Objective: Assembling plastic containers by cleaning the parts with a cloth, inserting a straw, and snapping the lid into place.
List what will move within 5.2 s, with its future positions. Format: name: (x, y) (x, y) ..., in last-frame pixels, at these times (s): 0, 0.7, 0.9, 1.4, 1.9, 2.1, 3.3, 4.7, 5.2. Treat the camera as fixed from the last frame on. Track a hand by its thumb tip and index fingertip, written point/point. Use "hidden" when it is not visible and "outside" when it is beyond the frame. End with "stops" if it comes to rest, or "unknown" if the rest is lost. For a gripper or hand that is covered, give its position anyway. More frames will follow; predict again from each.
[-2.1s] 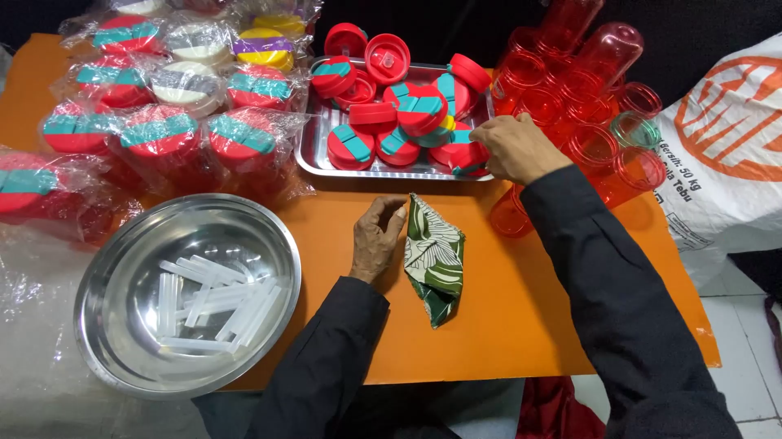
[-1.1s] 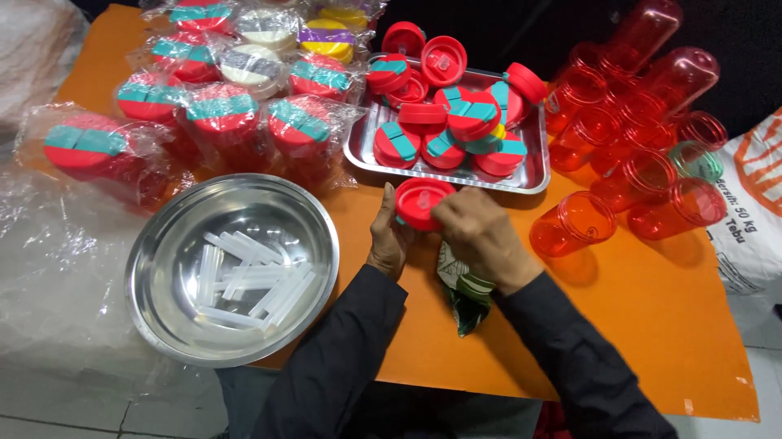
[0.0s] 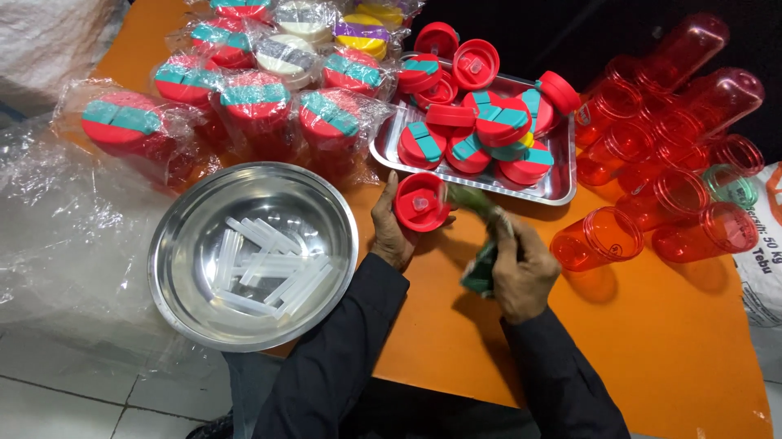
green and white patterned cloth: (485, 238) (437, 213) (409, 216) (431, 180) (440, 205) (436, 196) (435, 208) (412, 171) (453, 190)
left hand: (395, 173)/(422, 180) (381, 178)/(419, 176) (401, 181)/(431, 188) (395, 176)/(421, 172) (399, 176)/(424, 175) (387, 172)/(416, 176) (403, 178)/(431, 182) (389, 179)/(407, 167) (419, 182)/(441, 184)
right hand: (503, 220)/(501, 214) (431, 260)/(423, 213) (412, 273)/(414, 208) (440, 241)/(434, 215) (423, 252)/(417, 204) (424, 230)/(419, 212) (427, 278)/(426, 207) (422, 267)/(424, 196) (426, 222)/(432, 204)

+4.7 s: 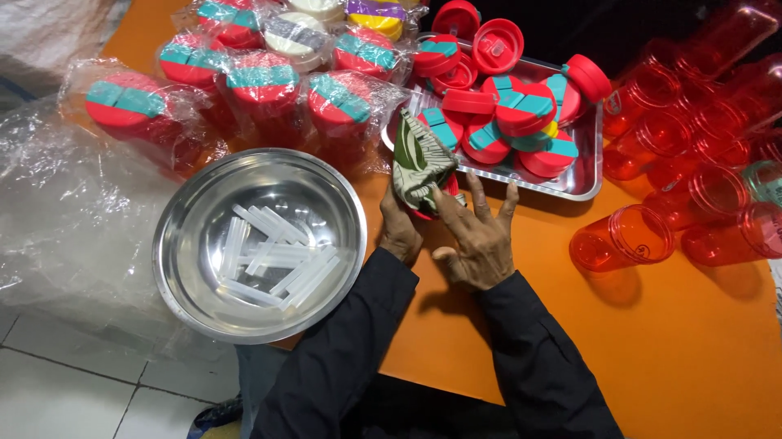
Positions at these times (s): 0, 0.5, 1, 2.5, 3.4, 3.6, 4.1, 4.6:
red lid with teal flip tabs: (437, 198) (432, 200) (435, 200) (437, 203) (434, 178) (445, 191) (436, 195) (436, 204)
green and white patterned cloth: (419, 165) (459, 186) (468, 190) (461, 157) (452, 207) (477, 211) (527, 189) (468, 183)
left hand: (398, 170)/(417, 158) (429, 173)/(452, 176) (424, 173)/(444, 177) (428, 177)/(446, 179) (434, 176)/(443, 172) (457, 185)/(455, 175) (425, 169)/(438, 166) (466, 199)/(464, 185)
right hand: (429, 263)/(433, 189) (435, 215)/(442, 197) (449, 210)/(458, 188) (460, 214)/(465, 205) (443, 218)/(453, 187) (461, 208)/(466, 196) (506, 187)/(517, 186) (482, 195)/(488, 185)

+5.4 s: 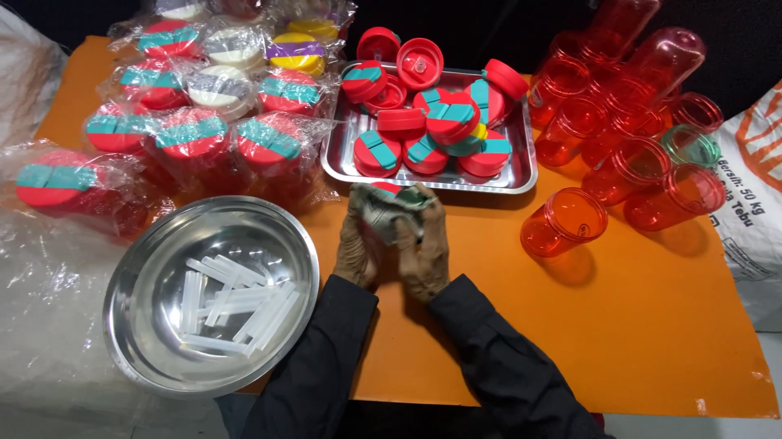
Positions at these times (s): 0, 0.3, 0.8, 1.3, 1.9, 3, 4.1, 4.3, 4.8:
red lid with teal flip tabs: (386, 191) (378, 198) (379, 228) (382, 239) (390, 240) (378, 197) (382, 242) (379, 224) (386, 229)
green and white patterned cloth: (393, 211) (368, 222) (397, 193) (399, 197) (394, 199) (367, 218) (395, 212) (414, 212) (424, 210)
left hand: (366, 194)/(387, 190) (354, 188)/(378, 188) (354, 193)/(385, 199) (376, 199)/(404, 198) (382, 203)/(405, 196) (343, 194)/(378, 187) (396, 204)/(410, 192) (375, 190)/(402, 195) (395, 200)/(418, 221)
right hand: (401, 221)/(412, 194) (373, 235)/(379, 216) (417, 211)/(407, 206) (421, 210)/(410, 205) (413, 213)/(402, 202) (378, 242)/(379, 221) (412, 216)/(405, 192) (423, 218)/(420, 200) (434, 203)/(428, 180)

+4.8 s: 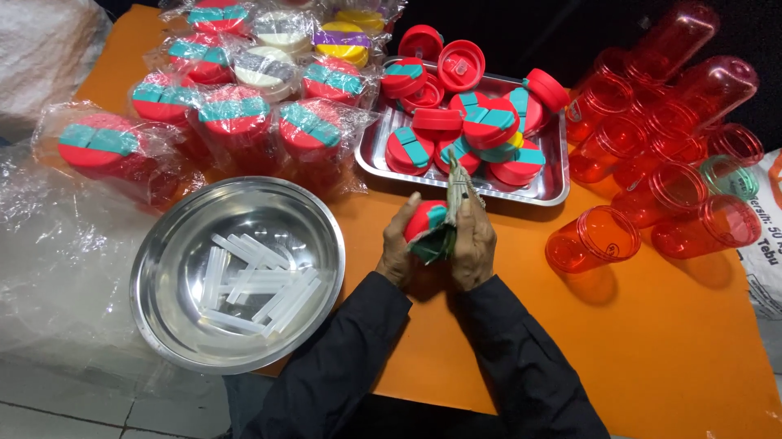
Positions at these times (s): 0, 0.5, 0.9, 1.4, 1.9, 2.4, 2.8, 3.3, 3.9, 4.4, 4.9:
red lid with teal flip tabs: (426, 223) (438, 222) (447, 221) (445, 242) (402, 273) (402, 273) (402, 273) (402, 273) (442, 234) (431, 230) (427, 229)
green and white patterned cloth: (453, 210) (409, 204) (451, 222) (556, 326) (600, 337) stops
short translucent straw: hidden hidden hidden hidden hidden hidden (247, 250) (372, 201) (474, 210) (458, 215) (449, 219)
left hand: (425, 197)/(446, 220) (406, 187)/(438, 190) (441, 210)/(445, 198) (478, 253)/(455, 215) (490, 272)/(458, 206) (280, 299)/(275, 278) (268, 310)/(254, 279) (349, 297)/(329, 276) (458, 262)/(444, 207) (436, 234)/(437, 221) (435, 233)/(435, 221)
right hand: (465, 203)/(459, 180) (403, 234)/(418, 194) (459, 217)/(455, 200) (561, 322)/(574, 310) (622, 350)/(640, 327) (338, 296)/(321, 291) (292, 270)/(271, 269) (376, 214)/(367, 199) (471, 213)/(467, 208) (448, 221)/(450, 209) (440, 225)/(438, 211)

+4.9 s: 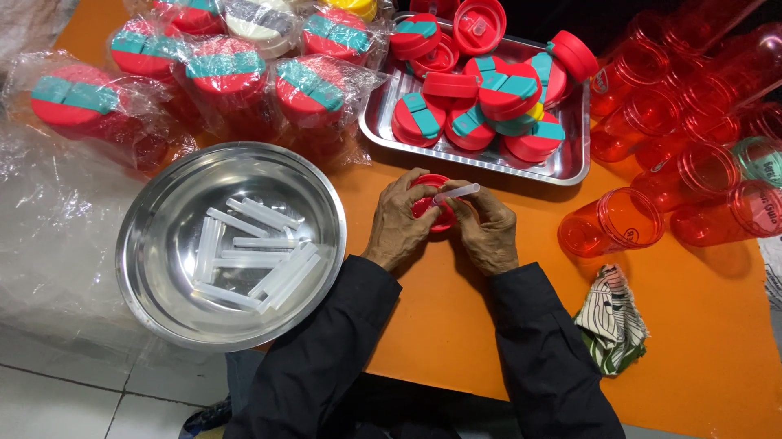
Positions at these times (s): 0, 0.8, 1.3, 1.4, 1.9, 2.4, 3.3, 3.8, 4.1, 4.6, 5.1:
red lid with teal flip tabs: (433, 202) (433, 202) (433, 200) (433, 199) (431, 202) (431, 201) (432, 201) (431, 207) (429, 212) (435, 212) (416, 204)
green and white patterned cloth: (610, 321) (610, 321) (610, 321) (610, 321) (610, 321) (610, 321) (610, 321) (610, 321) (610, 321) (584, 325) (475, 278)
short translucent straw: (457, 193) (450, 190) (447, 189) (442, 190) (442, 192) (446, 190) (444, 192) (438, 195) (437, 198) (447, 195) (422, 166)
left hand: (440, 207)/(441, 194) (436, 208)/(439, 199) (434, 207)/(439, 201) (431, 208)/(438, 200) (441, 205)/(444, 196) (434, 208)/(438, 197) (430, 208)/(437, 196) (429, 211)/(432, 197) (451, 237)/(412, 173) (448, 244)/(423, 186) (434, 221)/(402, 178)
right hand: (446, 198)/(445, 183) (439, 197)/(438, 188) (437, 197)/(442, 191) (431, 194)/(437, 190) (434, 201)/(431, 190) (438, 198)/(435, 196) (432, 197)/(439, 196) (429, 205)/(443, 179) (464, 226)/(481, 201) (562, 351)/(614, 318) (481, 280)/(481, 269)

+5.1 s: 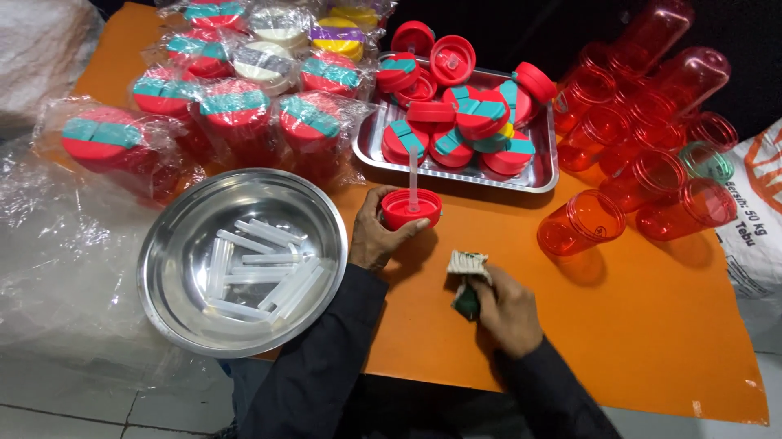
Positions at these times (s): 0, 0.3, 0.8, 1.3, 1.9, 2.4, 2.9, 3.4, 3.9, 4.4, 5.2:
red lid with teal flip tabs: (411, 210) (407, 207) (393, 196) (415, 213) (418, 214) (416, 218) (421, 210) (422, 212) (418, 206) (417, 203) (420, 212)
green and white patterned cloth: (468, 279) (449, 212) (470, 195) (476, 182) (441, 197) (493, 179) (457, 212) (489, 185) (466, 186) (449, 190) (457, 183)
short translucent straw: (413, 178) (422, 172) (412, 162) (446, 196) (448, 200) (450, 204) (458, 197) (455, 190) (447, 190) (456, 186) (435, 201)
left hand: (427, 225)/(396, 190) (419, 213)/(394, 184) (383, 181)/(385, 180) (428, 218)/(404, 187) (399, 175)/(428, 201) (399, 192)/(417, 204) (419, 209)/(412, 183) (413, 202)/(415, 191) (415, 200)/(409, 185) (441, 226)/(405, 174) (402, 193)/(415, 195)
right hand: (474, 279)/(473, 269) (455, 221)/(448, 204) (475, 201)/(471, 191) (479, 206)/(471, 183) (455, 209)/(438, 195) (489, 186)/(487, 182) (454, 205)/(452, 206) (487, 187)/(482, 183) (463, 215)/(453, 216) (460, 207)/(446, 195) (459, 201)/(449, 185)

